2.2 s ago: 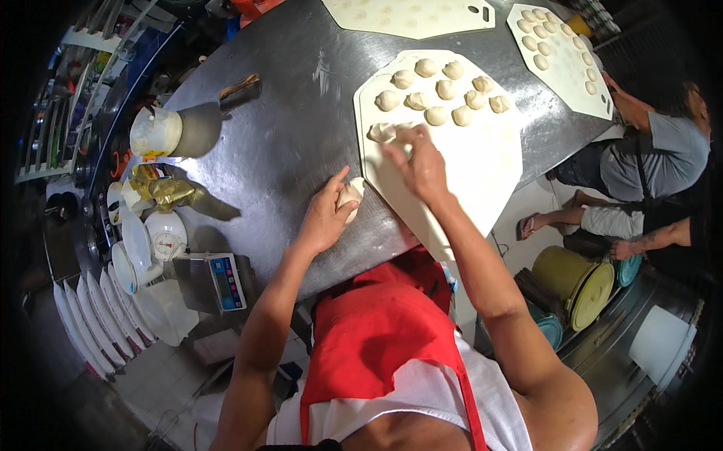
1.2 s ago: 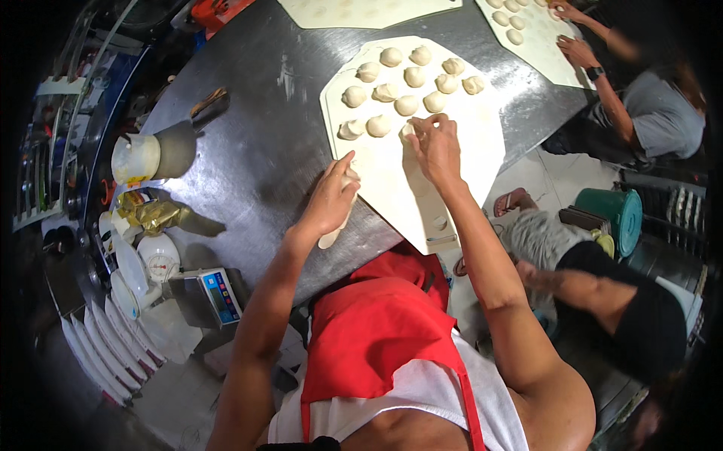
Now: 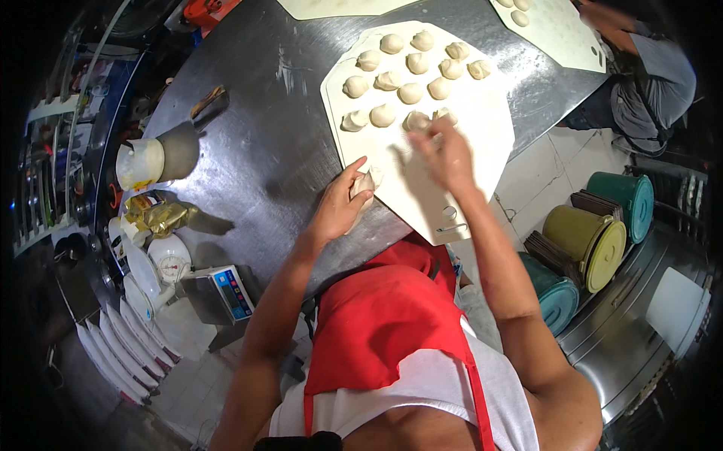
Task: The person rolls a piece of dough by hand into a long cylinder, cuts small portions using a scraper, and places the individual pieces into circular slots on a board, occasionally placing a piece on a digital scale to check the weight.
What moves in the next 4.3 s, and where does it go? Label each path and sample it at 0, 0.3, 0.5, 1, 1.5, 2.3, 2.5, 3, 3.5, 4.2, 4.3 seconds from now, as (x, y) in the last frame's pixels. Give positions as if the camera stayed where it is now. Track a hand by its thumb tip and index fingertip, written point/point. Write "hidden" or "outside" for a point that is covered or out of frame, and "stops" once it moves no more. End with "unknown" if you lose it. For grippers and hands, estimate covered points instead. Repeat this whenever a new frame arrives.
strip of dough: (363, 187) (368, 183) (384, 186) (371, 194) (360, 173) (348, 204) (351, 203) (377, 169) (343, 193) (341, 194) (332, 203)
dough ball: hidden hidden (393, 178) (481, 104) stops
dough ball: hidden hidden hidden hidden hidden (470, 146) (506, 98) (497, 95) stops
left hand: (367, 192)/(367, 163) (373, 194)/(375, 191) (387, 199)/(383, 195) (373, 177)/(370, 156) (359, 192)/(361, 182) (352, 192)/(356, 183) (354, 195)/(359, 178) (384, 182)/(383, 148) (342, 198)/(346, 177) (343, 194)/(348, 168) (335, 205)/(341, 182)
right hand: (414, 138)/(425, 132) (370, 166)/(381, 164) (367, 181)/(387, 179) (475, 111)/(481, 102) (361, 175)/(363, 162) (467, 146)/(472, 134) (502, 100)/(509, 96) (401, 162)/(404, 144) unknown

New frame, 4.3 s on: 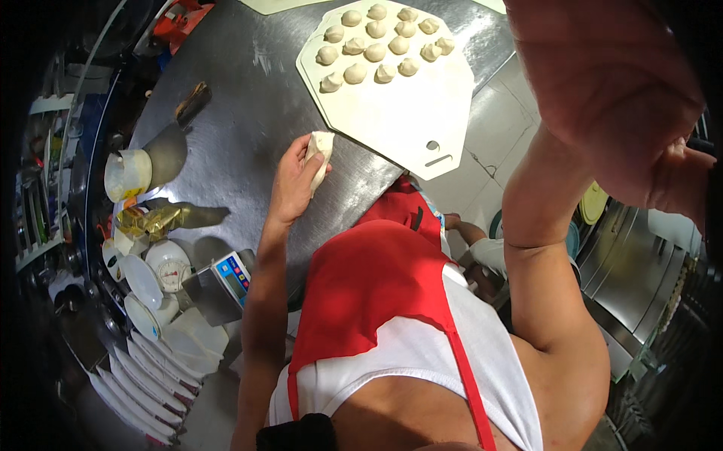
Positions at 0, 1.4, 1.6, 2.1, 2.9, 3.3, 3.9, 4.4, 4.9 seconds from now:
strip of dough: (319, 156) (314, 131) (313, 126) (308, 132) (337, 193) (353, 171) (328, 157) (340, 159) (330, 153)
dough ball: hidden hidden hidden hidden hidden hidden (309, 206) (425, 78) (425, 74)
left hand: (322, 154)/(324, 137) (293, 144)/(290, 142) (286, 133)/(287, 133) (227, 184)/(221, 179) (334, 203)/(333, 200) (344, 187)/(345, 191) (342, 179)/(343, 170) (341, 163)/(330, 136) (329, 171)/(331, 172)

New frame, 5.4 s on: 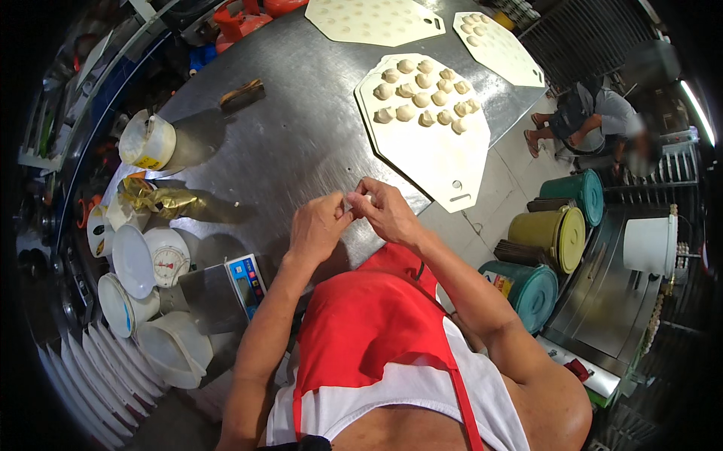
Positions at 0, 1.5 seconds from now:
strip of dough: (351, 205) (413, 133)
left hand: (352, 211)/(343, 207) (368, 185)/(362, 174)
right hand: (350, 194)/(358, 202) (417, 140)/(415, 136)

